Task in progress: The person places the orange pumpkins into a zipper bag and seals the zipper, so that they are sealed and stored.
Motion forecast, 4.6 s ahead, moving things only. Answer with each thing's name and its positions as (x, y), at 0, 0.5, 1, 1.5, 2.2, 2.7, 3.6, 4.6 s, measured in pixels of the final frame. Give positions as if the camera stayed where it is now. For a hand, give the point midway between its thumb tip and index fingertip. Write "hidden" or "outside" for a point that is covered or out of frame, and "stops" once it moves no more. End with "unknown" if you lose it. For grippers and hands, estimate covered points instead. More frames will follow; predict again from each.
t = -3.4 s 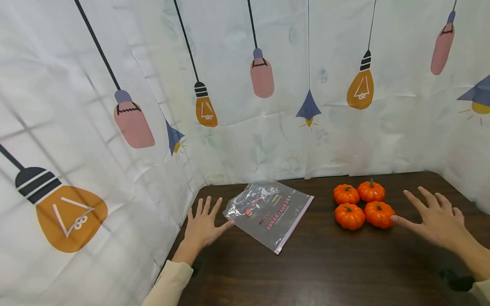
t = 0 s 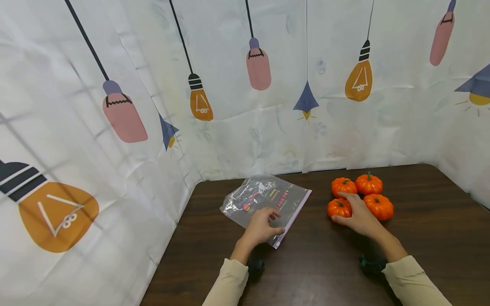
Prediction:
left hand: (276, 226) (277, 234) (277, 236) (276, 236) (274, 236) (271, 235) (267, 221) (268, 215)

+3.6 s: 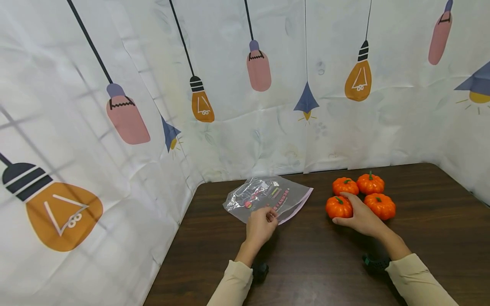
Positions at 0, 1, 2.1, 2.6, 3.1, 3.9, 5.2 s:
small orange pumpkin: (339, 207) (335, 206) (319, 207) (310, 201) (306, 202) (304, 206) (304, 206)
left hand: (268, 221) (270, 215) (274, 212) (274, 212) (274, 210) (276, 210) (280, 211)
right hand: (332, 207) (328, 204) (313, 206) (305, 200) (300, 201) (297, 205) (299, 206)

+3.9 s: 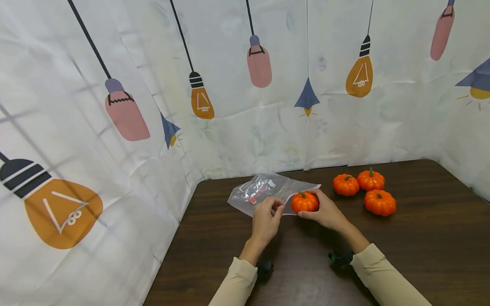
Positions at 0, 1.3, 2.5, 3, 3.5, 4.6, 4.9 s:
left hand: (277, 207) (281, 208) (288, 215) (289, 218) (285, 216) stops
right hand: (298, 202) (299, 203) (302, 207) (305, 207) (306, 206) (346, 181) (359, 181)

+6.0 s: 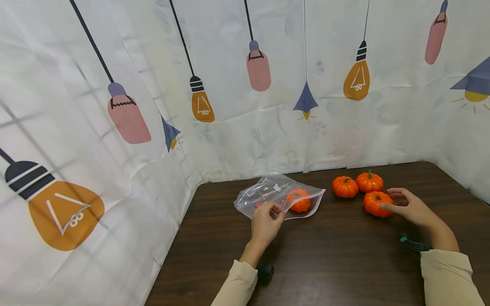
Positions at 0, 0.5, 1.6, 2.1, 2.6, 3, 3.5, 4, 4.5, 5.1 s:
small orange pumpkin: (378, 204) (379, 204) (379, 203) (379, 203) (378, 203) (376, 201) (375, 197) (373, 193) (369, 192) (359, 192)
right hand: (382, 199) (380, 201) (380, 203) (380, 203) (379, 203) (378, 201) (376, 198) (375, 193) (369, 191) (359, 192)

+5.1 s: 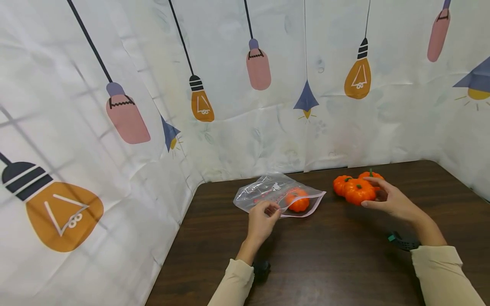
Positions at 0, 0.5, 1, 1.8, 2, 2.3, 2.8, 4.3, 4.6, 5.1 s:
small orange pumpkin: (360, 192) (351, 193) (345, 196) (331, 204) (325, 208) (319, 211) (313, 213) (302, 212) stops
right hand: (360, 192) (351, 192) (345, 195) (329, 203) (323, 206) (317, 210) (309, 212) (299, 213) stops

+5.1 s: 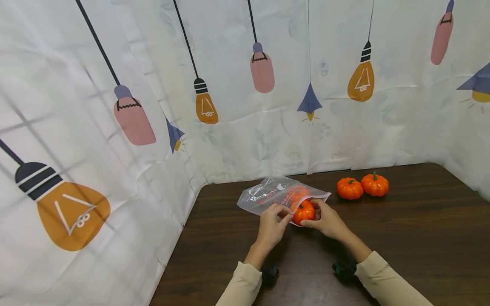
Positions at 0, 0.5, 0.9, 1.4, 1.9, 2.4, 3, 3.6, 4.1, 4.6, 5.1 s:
small orange pumpkin: (304, 212) (300, 208) (298, 208) (296, 209) (295, 205) (292, 207) stops
right hand: (300, 214) (297, 209) (295, 211) (294, 211) (292, 213) (290, 213) (298, 209) (324, 191) (347, 180) (349, 183) (342, 186)

